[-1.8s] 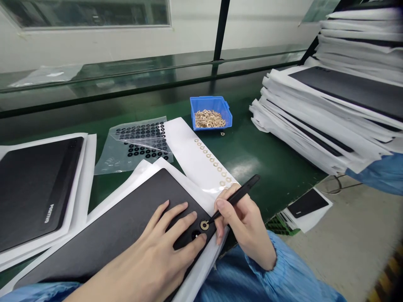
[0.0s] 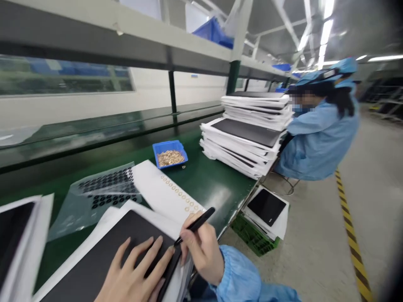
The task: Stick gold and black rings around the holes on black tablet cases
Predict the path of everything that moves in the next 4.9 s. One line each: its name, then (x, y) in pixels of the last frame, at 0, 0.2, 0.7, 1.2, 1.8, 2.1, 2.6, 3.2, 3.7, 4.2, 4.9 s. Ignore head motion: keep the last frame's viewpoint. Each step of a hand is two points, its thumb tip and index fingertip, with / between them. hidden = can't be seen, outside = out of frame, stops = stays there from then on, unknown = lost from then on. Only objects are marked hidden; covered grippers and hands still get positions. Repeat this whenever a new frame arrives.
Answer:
black tweezers: (195, 226) (197, 224) (196, 230) (168, 141) (117, 207) (118, 207) (117, 189) (122, 196) (119, 199) (117, 203) (175, 218)
gold ring: (169, 248) (170, 249) (166, 259) hidden hidden hidden hidden hidden hidden hidden hidden
clear plastic sheet of black rings: (101, 195) (101, 195) (101, 195) (101, 195) (101, 195) (101, 195) (101, 184) (100, 193) stops
right hand: (183, 230)/(184, 236) (185, 229)/(184, 235) (188, 235)/(185, 240) (165, 143)/(168, 144) (124, 206)/(124, 209) (125, 204)/(124, 209) (118, 197)/(118, 201) (117, 202)/(120, 205) (117, 204)/(116, 209) (122, 203)/(119, 205) (172, 244)/(171, 245)

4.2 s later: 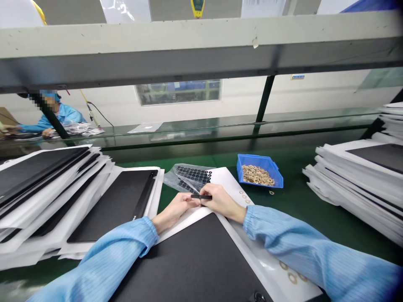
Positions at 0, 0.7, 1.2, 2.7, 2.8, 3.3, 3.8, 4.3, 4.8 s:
black tweezers: (201, 197) (271, 262) (285, 278) outside outside outside outside (318, 299) (305, 296)
left hand: (202, 199)/(200, 205) (213, 259)/(215, 242) outside outside outside outside outside outside outside
right hand: (204, 199)/(202, 201) (265, 295)/(264, 295) outside (282, 291)/(288, 301) (280, 287)/(285, 299) (281, 282)/(285, 298) (278, 285)/(286, 301) (275, 280)/(281, 301) (280, 280)/(282, 298)

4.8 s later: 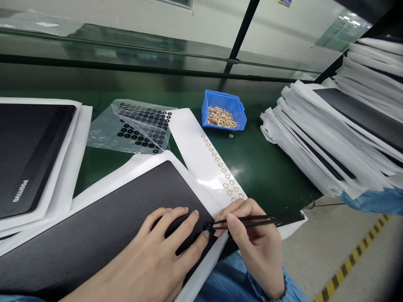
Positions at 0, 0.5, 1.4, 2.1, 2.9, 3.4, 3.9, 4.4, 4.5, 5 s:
black tweezers: (247, 221) (261, 227) (267, 189) (112, 121) (185, 159) (243, 123) (258, 162) (261, 176) (260, 176) (247, 216)
black tablet case on white wrap: (113, 237) (113, 237) (113, 237) (113, 237) (151, 220) outside outside stops
gold ring: hidden hidden hidden hidden hidden hidden hidden (231, 184) (231, 184) (213, 248)
black ring: (208, 226) (209, 228) (209, 229) (208, 225) (207, 222) (52, 48) (64, 111) stops
left hand: (190, 256)/(208, 234) (187, 253)/(208, 234) (187, 255)/(206, 238) (198, 246)/(206, 233) (143, 170)/(144, 161) outside outside (221, 211)/(227, 199) (219, 210)/(225, 199) (203, 201)/(210, 191)
right hand: (228, 213)/(227, 226) (225, 218)/(226, 229) (227, 188)/(227, 199) (101, 135)/(110, 136) (172, 167)/(192, 174) (219, 121)/(214, 147) (259, 138)/(243, 169) (248, 171)/(248, 178) (245, 170)/(247, 178) (240, 209)/(234, 221)

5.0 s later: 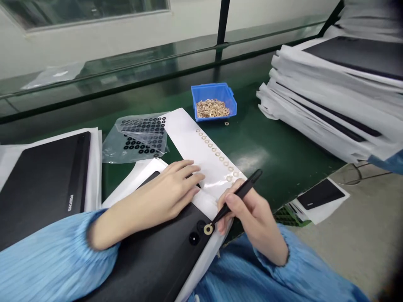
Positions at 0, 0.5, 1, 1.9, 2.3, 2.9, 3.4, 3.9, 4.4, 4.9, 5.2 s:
black tweezers: (237, 196) (232, 198) (233, 197) (249, 207) (248, 212) (286, 78) (193, 89) (159, 154) (153, 147) (152, 160) (150, 164)
gold ring: (208, 229) (201, 227) (201, 225) (202, 223) (202, 225) (218, 126) hidden hidden hidden hidden hidden
left hand: (197, 190)/(206, 181) (193, 263)/(204, 238) (194, 261)/(206, 239) (197, 252)/(208, 228) (193, 245)/(203, 227) (194, 243)/(196, 221) (174, 221)/(179, 216) (134, 158)/(134, 171) (145, 157)/(150, 161) (149, 162)/(148, 162) (148, 165)/(147, 164)
right hand: (228, 191)/(228, 204) (220, 196)/(220, 209) (219, 199)/(220, 208) (230, 210)/(229, 205) (225, 213)/(223, 210) (253, 91)/(246, 99) (188, 100)/(187, 107) (163, 153)/(159, 156) (152, 151)/(146, 154) (154, 160)/(149, 163) (154, 164)/(151, 164)

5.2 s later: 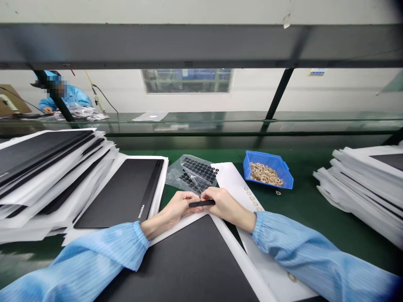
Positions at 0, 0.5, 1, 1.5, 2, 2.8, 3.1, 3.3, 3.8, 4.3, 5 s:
black tweezers: (201, 203) (201, 214) (203, 220) (205, 215) (206, 211) (261, 226) (283, 292) (279, 288) (267, 291) outside outside
black ring: (200, 196) (201, 197) (200, 196) (200, 196) (200, 197) (243, 254) outside outside outside stops
left hand: (206, 205)/(203, 203) (206, 199)/(204, 204) (204, 198)/(203, 202) (204, 198)/(203, 203) (204, 199)/(202, 203) (206, 225)/(188, 228) (227, 295)/(208, 298) (228, 290)/(210, 294) (229, 290)/(212, 298) outside outside
right hand: (204, 204)/(202, 204) (209, 204)/(203, 207) (213, 206)/(200, 206) (209, 204)/(200, 203) (204, 203)/(201, 205) (244, 253)/(253, 260) outside outside outside (294, 287)/outside (271, 301)/outside

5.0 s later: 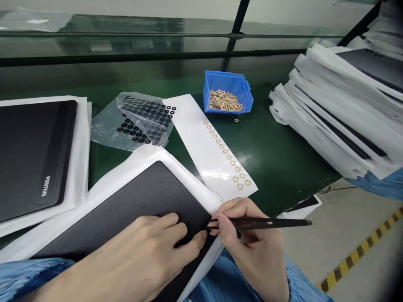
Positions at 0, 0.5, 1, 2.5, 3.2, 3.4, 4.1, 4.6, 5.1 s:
black tweezers: (259, 223) (254, 218) (258, 223) (252, 215) (236, 213) (238, 213) (267, 199) (271, 198) (267, 201)
left hand: (174, 251)/(202, 241) (171, 252)/(200, 243) (173, 251)/(201, 240) (175, 252)/(200, 241) (170, 254)/(203, 242) (172, 251)/(202, 240) (190, 246)/(197, 232) (186, 245)/(209, 228) (185, 263)/(213, 250)
right hand: (220, 217)/(222, 227) (216, 218)/(218, 230) (217, 218)/(218, 230) (214, 219)/(214, 232) (211, 220)/(213, 223) (211, 220)/(215, 226) (255, 203)/(249, 208) (257, 206)/(250, 211) (251, 208)/(244, 214)

